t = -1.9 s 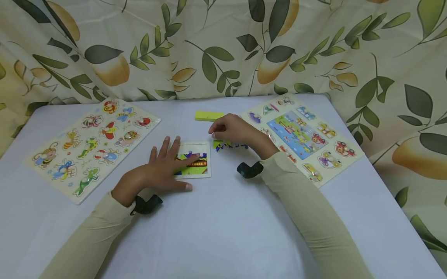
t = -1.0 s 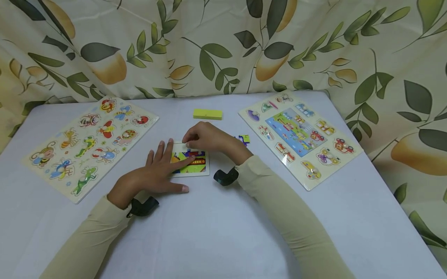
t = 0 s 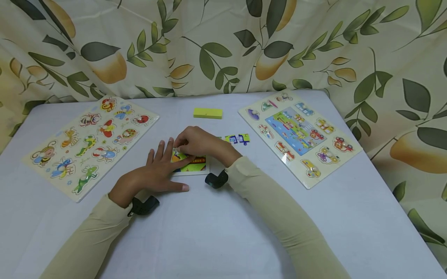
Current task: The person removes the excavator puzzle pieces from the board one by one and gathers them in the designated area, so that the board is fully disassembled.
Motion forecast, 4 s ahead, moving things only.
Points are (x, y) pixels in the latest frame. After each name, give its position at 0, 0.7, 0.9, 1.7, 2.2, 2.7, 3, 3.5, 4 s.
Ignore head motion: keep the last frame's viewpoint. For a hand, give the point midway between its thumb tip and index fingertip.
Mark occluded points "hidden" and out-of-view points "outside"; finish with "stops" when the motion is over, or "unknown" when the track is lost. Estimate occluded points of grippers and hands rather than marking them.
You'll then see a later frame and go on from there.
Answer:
green and orange puzzle piece: (177, 155) (177, 156) (177, 156) (176, 155) (177, 155) (182, 149) (190, 147) (200, 145) (208, 148)
right hand: (185, 149) (184, 151) (183, 152) (184, 151) (184, 150) (189, 142) (196, 140) (206, 140) (213, 142)

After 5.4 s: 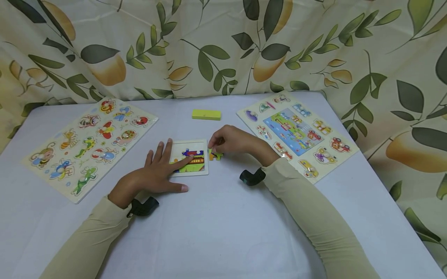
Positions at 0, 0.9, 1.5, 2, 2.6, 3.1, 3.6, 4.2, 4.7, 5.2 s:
right hand: (221, 151) (220, 145) (209, 144) (199, 145) (194, 146) (194, 147) (194, 147) (194, 149) (194, 149) (198, 145)

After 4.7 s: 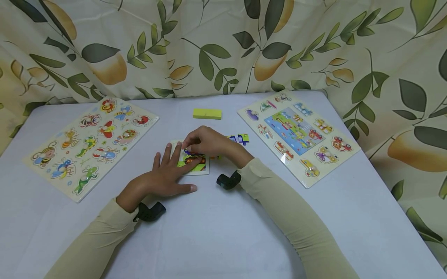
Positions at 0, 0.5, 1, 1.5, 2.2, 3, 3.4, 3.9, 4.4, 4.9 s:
purple and red puzzle piece: (191, 155) (194, 151) (203, 149) (219, 151) (232, 155) stops
right hand: (194, 149) (199, 144) (209, 141) (223, 143) (237, 147) (236, 143) (230, 142) (217, 145) (208, 147) (207, 149)

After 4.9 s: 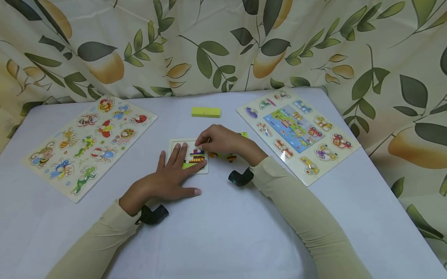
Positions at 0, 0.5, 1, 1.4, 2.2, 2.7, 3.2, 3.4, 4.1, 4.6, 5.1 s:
striped excavator puzzle piece: (198, 153) (198, 153) (197, 153) (197, 153) (211, 148) (224, 145) (233, 146) (238, 148) (244, 153) stops
right hand: (206, 148) (205, 148) (204, 151) (204, 150) (217, 144) (230, 141) (240, 143) (244, 145) (251, 150) (250, 143) (240, 139)

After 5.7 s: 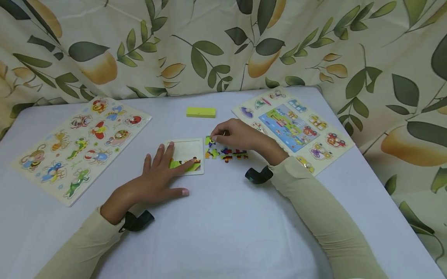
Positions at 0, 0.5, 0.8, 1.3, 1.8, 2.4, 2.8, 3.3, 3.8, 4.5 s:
left hand: (199, 175) (193, 180) (193, 183) unknown
right hand: (220, 139) (202, 144) (191, 149) (179, 155) (176, 157) (176, 158) (175, 157) (174, 161) (176, 159) (187, 153)

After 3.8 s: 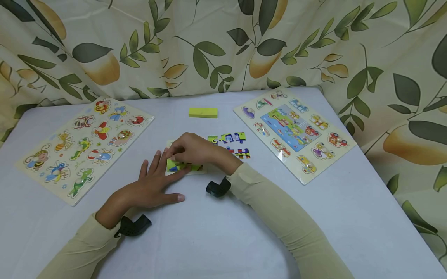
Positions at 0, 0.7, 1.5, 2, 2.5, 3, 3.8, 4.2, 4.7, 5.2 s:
green and blue corner puzzle piece: (174, 165) (184, 160) (206, 158) (213, 165) stops
right hand: (178, 159) (190, 152) (213, 151) (219, 158) (221, 161) (221, 157) (201, 151) (194, 154) (191, 156) (191, 159)

